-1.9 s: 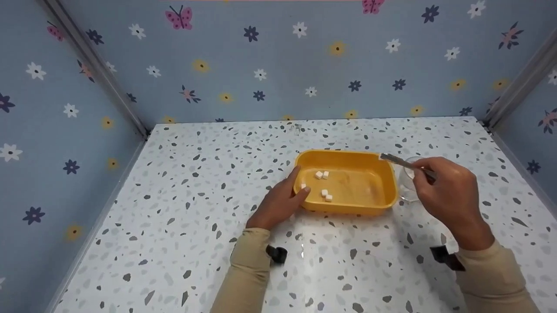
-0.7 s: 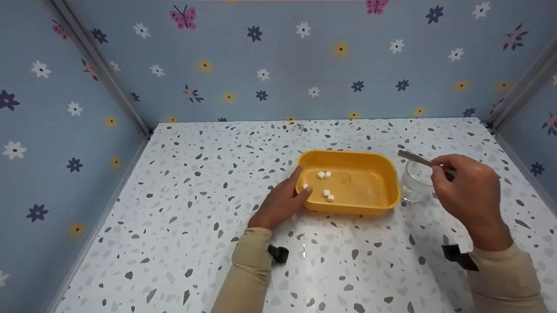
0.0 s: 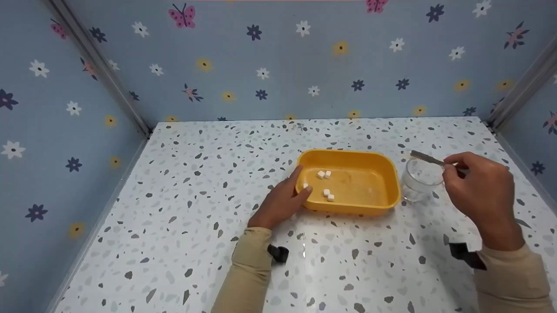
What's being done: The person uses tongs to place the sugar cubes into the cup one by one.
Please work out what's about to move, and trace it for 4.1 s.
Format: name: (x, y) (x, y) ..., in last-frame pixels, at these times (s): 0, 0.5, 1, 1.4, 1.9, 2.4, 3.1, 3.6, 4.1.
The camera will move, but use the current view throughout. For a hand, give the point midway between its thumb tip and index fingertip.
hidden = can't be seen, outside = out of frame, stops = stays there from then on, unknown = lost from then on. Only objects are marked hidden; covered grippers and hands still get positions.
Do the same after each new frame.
metal tongs: (436, 162) (440, 168) (436, 176) (434, 177) (431, 174) (431, 168) (419, 166) (416, 167) (408, 168)
white sugar cube: (413, 156) (418, 166) (418, 177) hidden hidden hidden hidden hidden hidden
right hand: (443, 161) (447, 166) (440, 172) (438, 175) (438, 171) (437, 166) (424, 166) (419, 166) (410, 168)

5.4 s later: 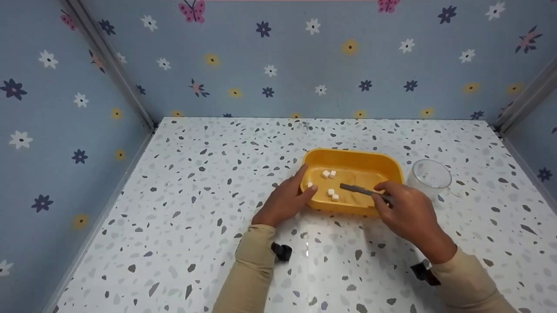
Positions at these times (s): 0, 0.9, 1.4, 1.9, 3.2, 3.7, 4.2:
metal tongs: (366, 191) (356, 198) (352, 197) (353, 196) (351, 193) stops
right hand: (367, 189) (355, 196) (354, 195) (353, 196) (355, 193) stops

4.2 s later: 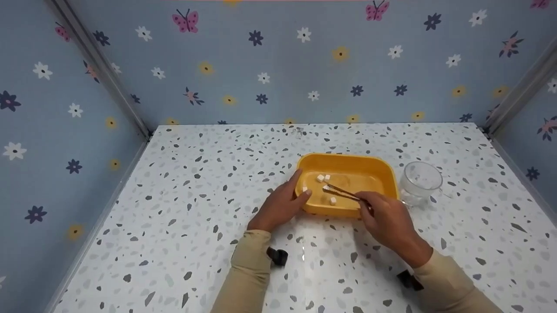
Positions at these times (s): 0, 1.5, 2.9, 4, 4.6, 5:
metal tongs: (347, 195) (351, 200) (348, 198) (353, 194) (359, 189) (364, 187)
white sugar cube: (326, 188) (328, 195) (328, 193) (331, 187) (337, 182) (342, 179)
right hand: (351, 196) (354, 200) (349, 198) (356, 195) (362, 192) (369, 188)

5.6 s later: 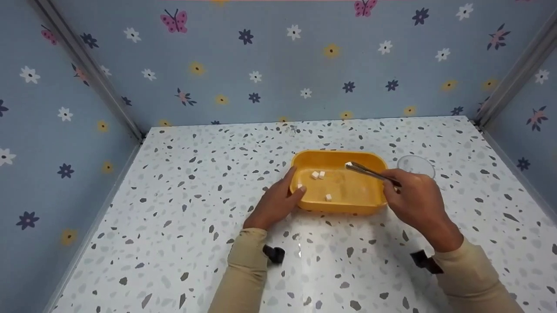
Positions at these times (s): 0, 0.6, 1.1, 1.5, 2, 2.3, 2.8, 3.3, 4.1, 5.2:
metal tongs: (372, 173) (386, 166) (398, 161) (408, 158) (415, 158) (421, 159) (429, 161) (431, 170) (424, 178) (423, 167)
white sugar cube: (349, 164) (363, 156) (373, 151) (383, 148) (391, 147) (394, 150) (404, 153) (410, 164) hidden hidden
right hand: (377, 173) (392, 167) (403, 163) (415, 160) (424, 160) (428, 161) (437, 163) (439, 170) (430, 179) (434, 169)

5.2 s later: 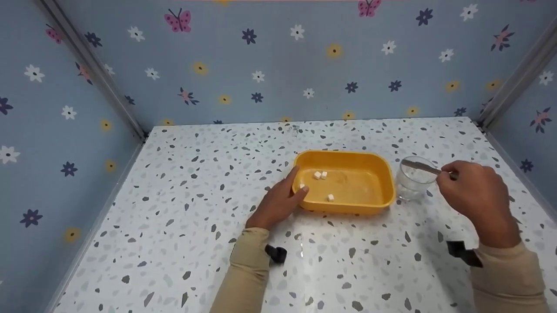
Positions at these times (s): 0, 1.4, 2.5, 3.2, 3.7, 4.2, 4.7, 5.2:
metal tongs: (426, 168) (384, 176) (356, 179) (343, 178) stops
right hand: (437, 170) (390, 176) (357, 180) (344, 180) stops

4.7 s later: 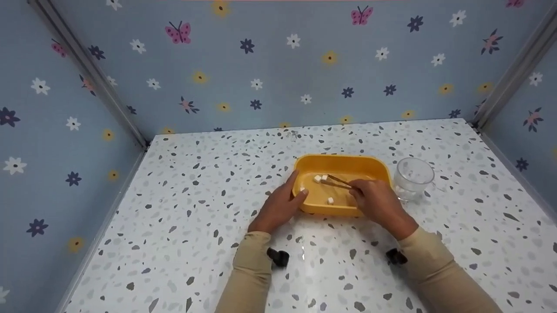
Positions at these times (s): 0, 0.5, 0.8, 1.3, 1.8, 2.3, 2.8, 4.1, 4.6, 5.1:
metal tongs: (342, 183) (342, 185) (342, 182) (345, 181) (348, 179) (351, 178) (355, 179) (377, 170) (366, 179) (363, 179)
white sugar cube: (325, 177) (323, 177) (324, 176) (326, 173) (327, 171) (331, 170) (333, 171) (343, 176) stops
right hand: (342, 185) (342, 185) (343, 184) (345, 181) (347, 180) (351, 180) (357, 180) (382, 169) (370, 178) (365, 178)

